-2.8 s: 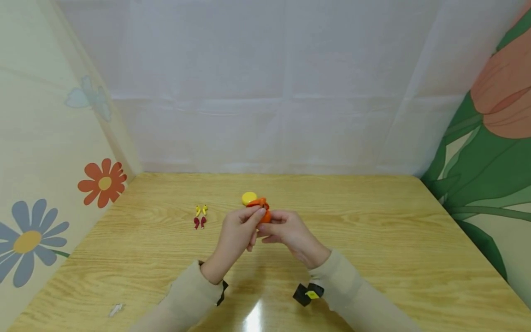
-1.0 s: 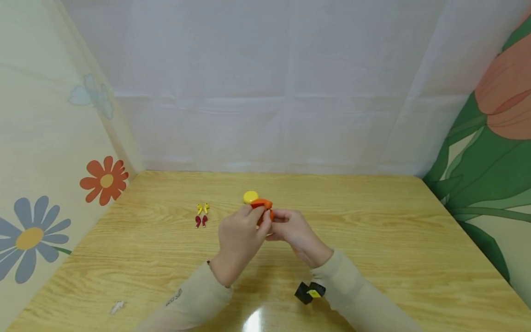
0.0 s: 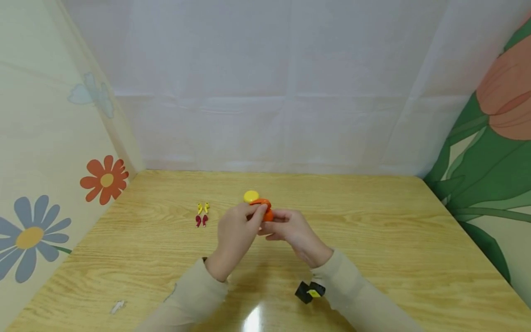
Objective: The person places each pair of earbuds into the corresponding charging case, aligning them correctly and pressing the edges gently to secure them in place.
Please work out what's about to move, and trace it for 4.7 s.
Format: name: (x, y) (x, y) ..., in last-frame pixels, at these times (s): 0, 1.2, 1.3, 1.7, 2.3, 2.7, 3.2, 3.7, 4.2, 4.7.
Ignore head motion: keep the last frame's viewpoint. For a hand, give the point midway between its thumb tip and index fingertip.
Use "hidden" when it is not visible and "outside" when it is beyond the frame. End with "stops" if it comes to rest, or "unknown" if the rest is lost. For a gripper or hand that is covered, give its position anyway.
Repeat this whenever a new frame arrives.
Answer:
orange charging case: (266, 210) (269, 210) (270, 210) (269, 208) (272, 209) (276, 209) (280, 210) (285, 218) (288, 223) (290, 226)
left hand: (269, 212) (273, 210) (272, 208) (261, 198) (262, 206) (271, 205) (280, 210) (282, 215) (285, 223) (287, 225)
right hand: (262, 220) (264, 221) (265, 220) (270, 216) (274, 217) (276, 217) (284, 216) (295, 215) (298, 224) (299, 226)

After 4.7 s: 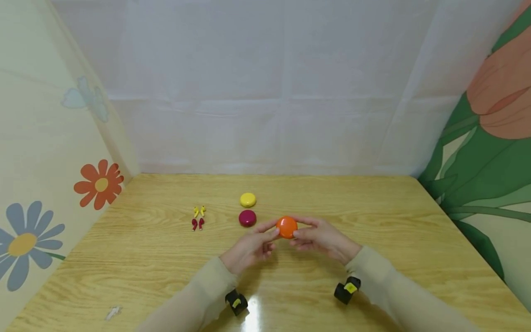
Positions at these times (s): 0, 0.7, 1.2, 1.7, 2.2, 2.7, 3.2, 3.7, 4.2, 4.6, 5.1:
left hand: (284, 227) (287, 229) (288, 229) (287, 229) (287, 235) (285, 237) (285, 237) (272, 235) (250, 231) (240, 228) (237, 223)
right hand: (296, 227) (299, 230) (300, 229) (300, 229) (300, 233) (299, 235) (299, 236) (304, 231) (298, 225) (285, 221) (270, 217)

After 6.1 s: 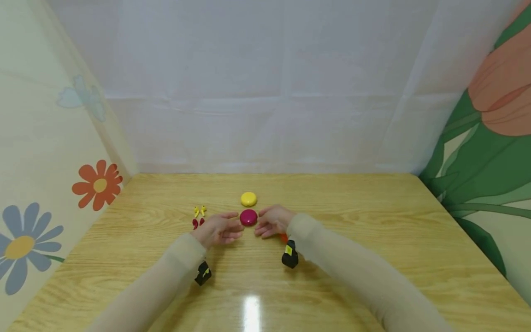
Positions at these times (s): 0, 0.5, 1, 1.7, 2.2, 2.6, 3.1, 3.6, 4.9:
magenta charging case: (249, 218) (250, 219) (249, 216) (253, 217) (256, 216) (259, 215) (263, 213) stops
left hand: (241, 220) (245, 221) (244, 219) (248, 218) (252, 218) (254, 217) (259, 212) (262, 207) (267, 207)
right hand: (261, 220) (259, 221) (259, 217) (262, 218) (265, 221) (266, 219) (268, 217) (272, 216) (273, 220)

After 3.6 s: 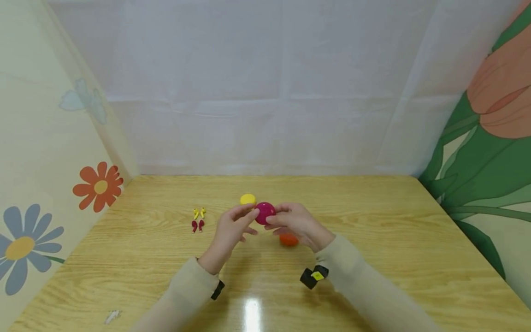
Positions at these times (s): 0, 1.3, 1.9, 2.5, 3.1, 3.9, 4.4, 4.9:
left hand: (261, 209) (265, 209) (264, 211) (246, 216) (224, 224) (202, 225) (193, 230) (192, 232)

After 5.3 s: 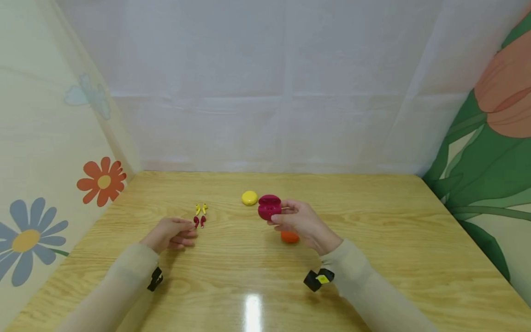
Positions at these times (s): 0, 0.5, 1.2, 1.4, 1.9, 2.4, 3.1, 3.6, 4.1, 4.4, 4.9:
magenta earbud: (197, 221) (197, 221) (196, 219) (195, 219) (192, 215) (199, 209) (208, 204) (214, 203) (218, 202) (222, 201) (236, 205)
left hand: (196, 228) (200, 228) (200, 228) (199, 228) (197, 224) (200, 215) (211, 214) (216, 209) (223, 209) (227, 209) (242, 213)

